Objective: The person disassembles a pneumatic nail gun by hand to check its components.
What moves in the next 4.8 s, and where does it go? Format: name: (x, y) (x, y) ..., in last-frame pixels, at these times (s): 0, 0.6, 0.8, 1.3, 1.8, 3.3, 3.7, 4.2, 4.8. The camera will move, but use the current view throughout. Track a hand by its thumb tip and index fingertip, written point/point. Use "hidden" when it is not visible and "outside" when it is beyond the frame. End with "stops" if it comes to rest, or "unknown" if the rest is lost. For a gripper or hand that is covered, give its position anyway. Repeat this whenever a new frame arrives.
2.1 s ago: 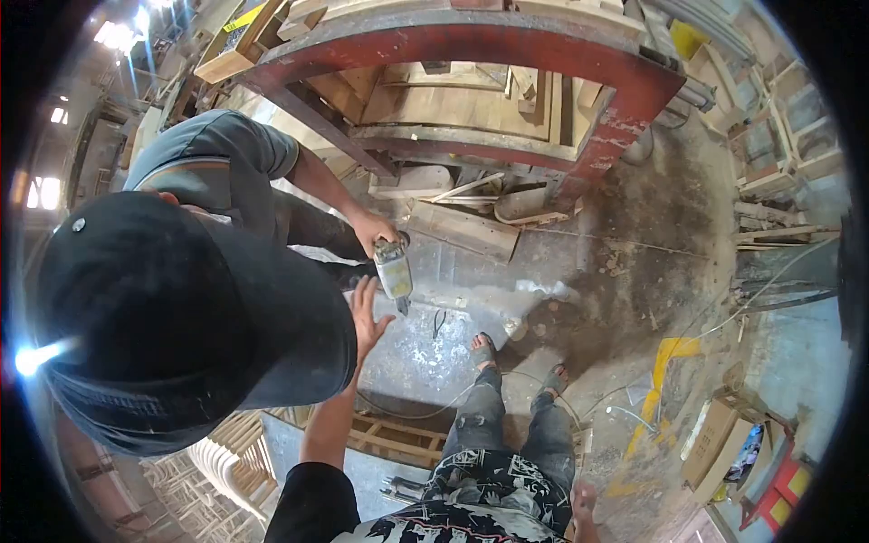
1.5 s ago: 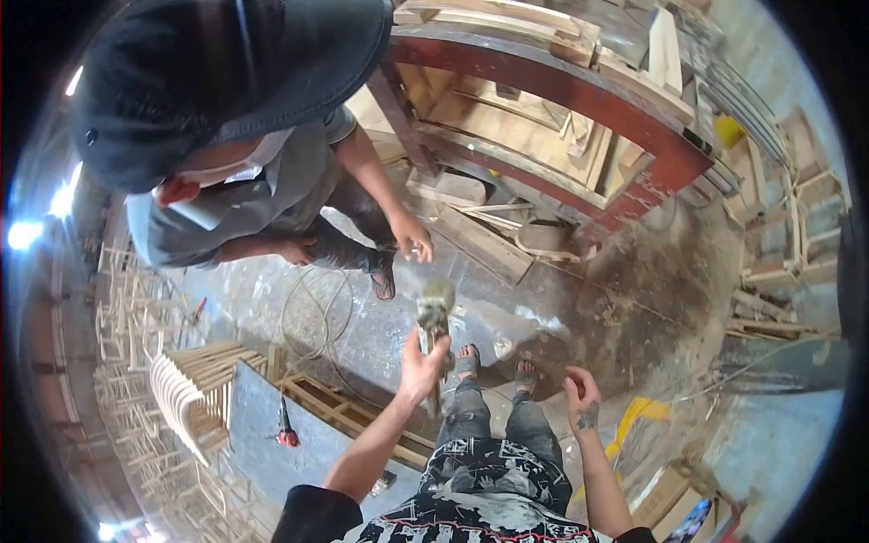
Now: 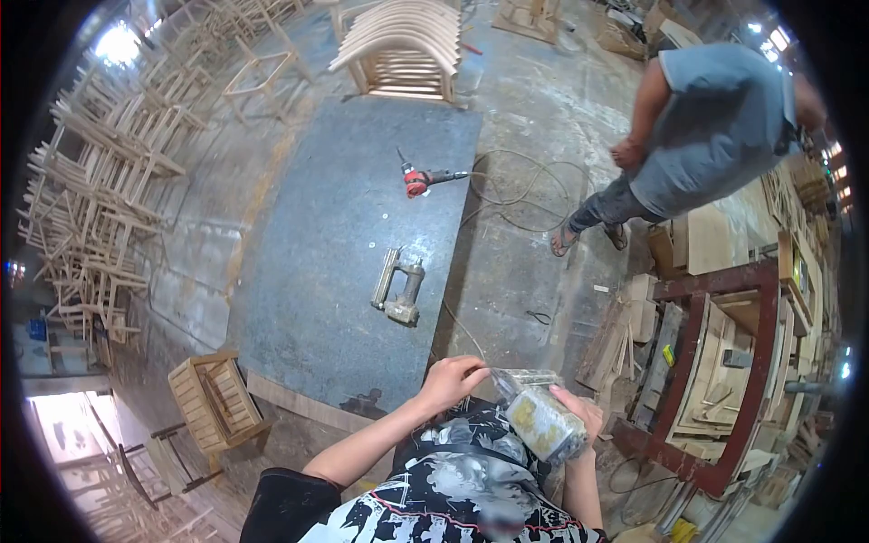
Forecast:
yellow-topped pneumatic nail gun: (540, 415) (538, 342) (539, 304) (517, 275) (494, 279) (404, 275) (493, 253) (585, 322) (552, 391)
red pneumatic screwdriver with air hose: (421, 178) (421, 178) (421, 178) (421, 178) (421, 178) (421, 178) (421, 178) (412, 180) (406, 168)
left hand: (490, 373)/(485, 368) (444, 351)/(439, 357) (415, 349)/(415, 356) (375, 319)/(376, 321) (375, 317)/(376, 317) (418, 293)/(406, 287) (473, 197)/(467, 197) (428, 166)/(431, 180) (420, 181)/(420, 181)
right hand: (545, 414)/(553, 393) (529, 350)/(533, 318) (527, 319)/(532, 283) (503, 284)/(513, 260) (476, 285)/(488, 270) (419, 287)/(403, 264) (503, 269)/(505, 241) (569, 315)/(563, 319) (552, 383)/(573, 382)

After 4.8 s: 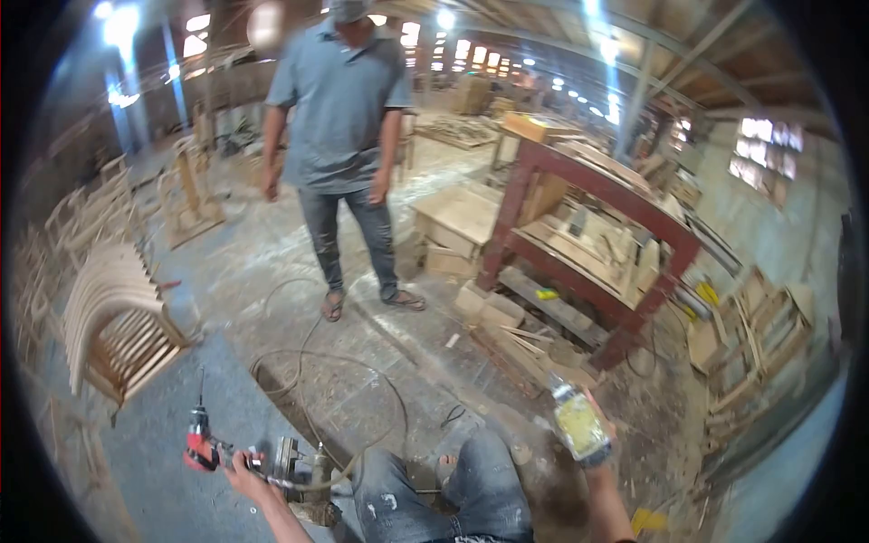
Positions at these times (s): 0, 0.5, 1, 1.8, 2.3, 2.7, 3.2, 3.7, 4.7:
yellow-topped pneumatic nail gun: (577, 418) (559, 455) (513, 464) (509, 464) (461, 473) (385, 486) (372, 482) (358, 485) (360, 514)
red pneumatic screwdriver with air hose: (206, 448) outside outside outside outside outside outside outside outside
left hand: (232, 448)/(232, 447) outside/(390, 525) outside/(386, 535) outside outside outside outside outside (307, 523)/(302, 516)
right hand: (570, 416)/(578, 390) (556, 450)/(566, 424) (516, 458)/(510, 440) (516, 456)/(503, 443) (471, 463)/(438, 465) (394, 477)/(357, 479) (381, 474)/(347, 478) (368, 476)/(335, 482) (375, 509)/(332, 502)

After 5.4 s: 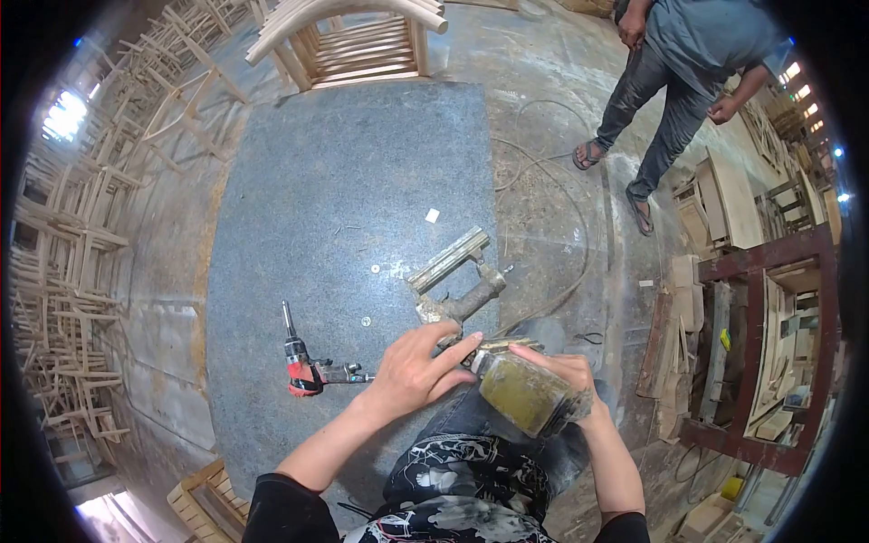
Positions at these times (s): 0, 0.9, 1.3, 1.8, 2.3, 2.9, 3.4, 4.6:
yellow-topped pneumatic nail gun: (527, 388) (548, 410) (559, 418) (540, 480) (532, 465) (526, 462) (524, 431) (394, 226)
left hand: (470, 376)/(476, 337) (481, 407)/(486, 378) (497, 421)/(500, 391) (475, 473)/(482, 461) (462, 466)/(476, 451) (476, 487)/(477, 468) (469, 431)/(475, 416) (340, 290)/(325, 284)
right hand: (526, 390)/(514, 344) (543, 405)/(525, 370) (553, 416)/(531, 383) (552, 466)/(520, 442) (546, 460)/(507, 432) (540, 481)/(498, 452) (538, 431)/(493, 406) (407, 228)/(366, 214)

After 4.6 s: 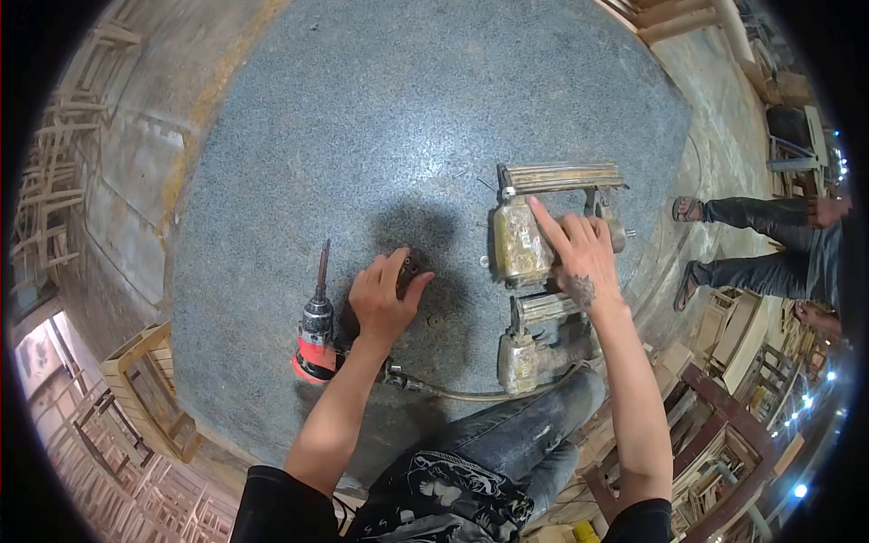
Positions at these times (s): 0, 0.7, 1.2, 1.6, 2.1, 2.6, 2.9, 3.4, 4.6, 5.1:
grey worn pneumatic nail gun: (540, 346) (553, 353) (620, 502) outside outside (596, 532) (597, 533) (577, 462) (573, 460) (565, 443)
small dark metal nose plate: (410, 267) (402, 254) (502, 316) (563, 465) outside outside outside (583, 483) (560, 444) (549, 441)
left hand: (423, 269)/(406, 252) (395, 261)/(390, 251) (501, 326)/(506, 313) outside outside outside outside (568, 489)/(600, 471) (538, 453)/(576, 437) (491, 210)/(502, 185)
right hand: (563, 247)/(533, 201) (555, 382)/(550, 338) (605, 518)/(632, 479) outside outside/(609, 541) (580, 530)/(617, 514) (581, 528)/(620, 512) (559, 460)/(591, 442) (559, 460)/(548, 448) (552, 467)/(541, 453)

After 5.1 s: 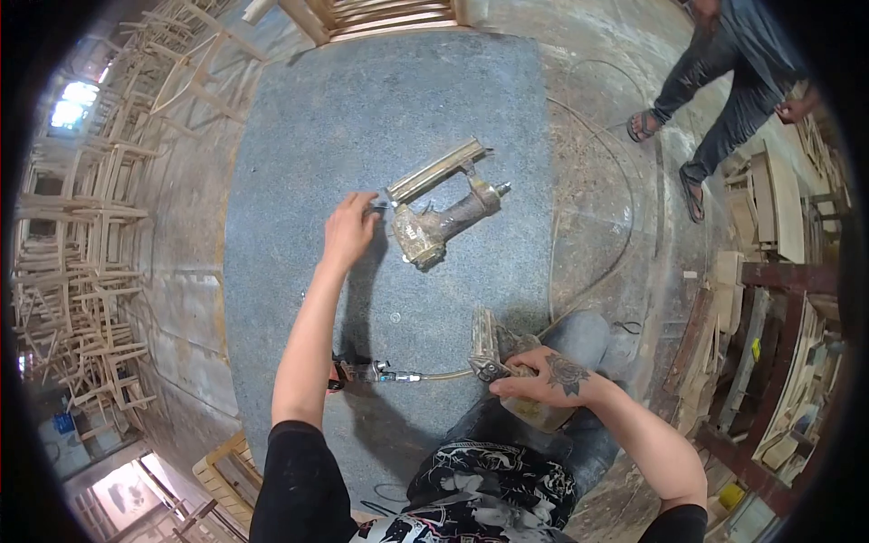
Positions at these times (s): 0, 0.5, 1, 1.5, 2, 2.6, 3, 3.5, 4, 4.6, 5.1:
grey worn pneumatic nail gun: (516, 369) (514, 349) (529, 385) (540, 400) (564, 388) (614, 394) (632, 401) (644, 407) (646, 401) (650, 412) (640, 431)
small dark metal nose plate: (490, 369) (484, 377) (502, 390) (510, 410) (509, 417) (556, 416) (578, 418) (596, 412) (600, 407) (607, 421) (592, 451)
small thin metal screw: (379, 206) (423, 281) (498, 402) (504, 422) (506, 430) (543, 424) (567, 429) hidden hidden hidden (569, 445)
left hand: (376, 219)/(375, 200) (390, 285)/(389, 284) (490, 413)/(495, 408) (497, 437)/(504, 435) (503, 447)/(511, 450) (550, 443)/(542, 444) (579, 443)/(563, 446) (595, 440)/(582, 448) (604, 435)/(588, 441) (602, 456)/(599, 436) (578, 465)/(567, 465)
right hand: (491, 390)/(505, 390) (487, 398)/(502, 395) (504, 418)/(505, 411) (510, 439)/(508, 423) (508, 441)/(525, 416) (549, 438)/(570, 418) (568, 440)/(589, 422) (587, 434)/(607, 418) (588, 429)/(604, 412) (592, 442)/(611, 427) (586, 464)/(606, 454)

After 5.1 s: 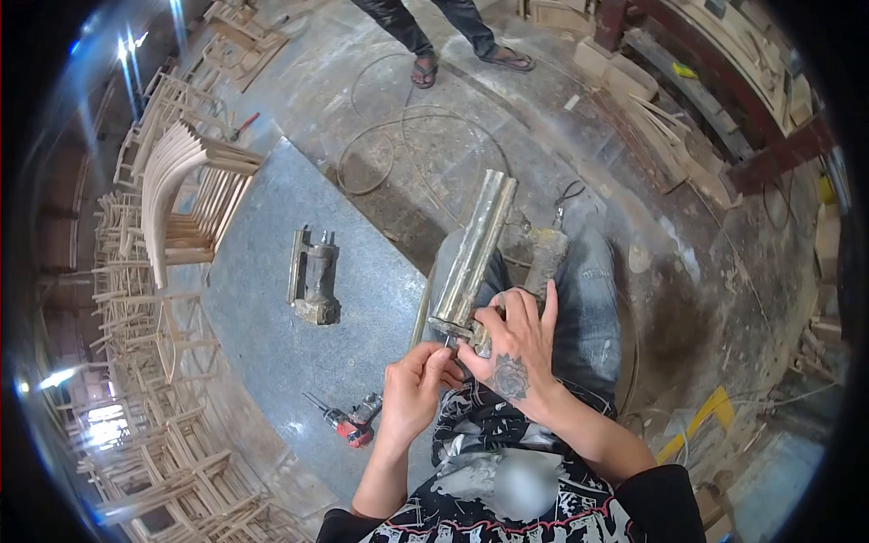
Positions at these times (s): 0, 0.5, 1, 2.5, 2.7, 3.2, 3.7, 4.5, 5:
grey worn pneumatic nail gun: (496, 271) (515, 269) (522, 261) (507, 325) (502, 327) (504, 328) (505, 328) (513, 328) (513, 326)
small dark metal nose plate: (452, 330) (469, 345) (469, 356) (484, 352) (479, 355) (480, 357) (478, 357) (478, 368) (480, 366)
small thin metal screw: (449, 342) (465, 356) (467, 368) (480, 359) (477, 362) (476, 364) (474, 362) hidden hidden
left hand: (449, 351)/(453, 359) (462, 360)/(449, 363) (472, 370)/(476, 378) (483, 365)/(475, 375) (480, 369)/(472, 379) (484, 367)/(470, 379) (484, 365)/(470, 371) (475, 372)/(470, 375) (477, 372)/(470, 371)
right hand: (465, 345)/(483, 320) (484, 359)/(503, 328) (488, 362)/(504, 326) (488, 371)/(500, 357) (487, 370)/(499, 358) (485, 372)/(504, 364) (484, 373)/(505, 365) (489, 382)/(503, 367) (489, 379)/(504, 362)

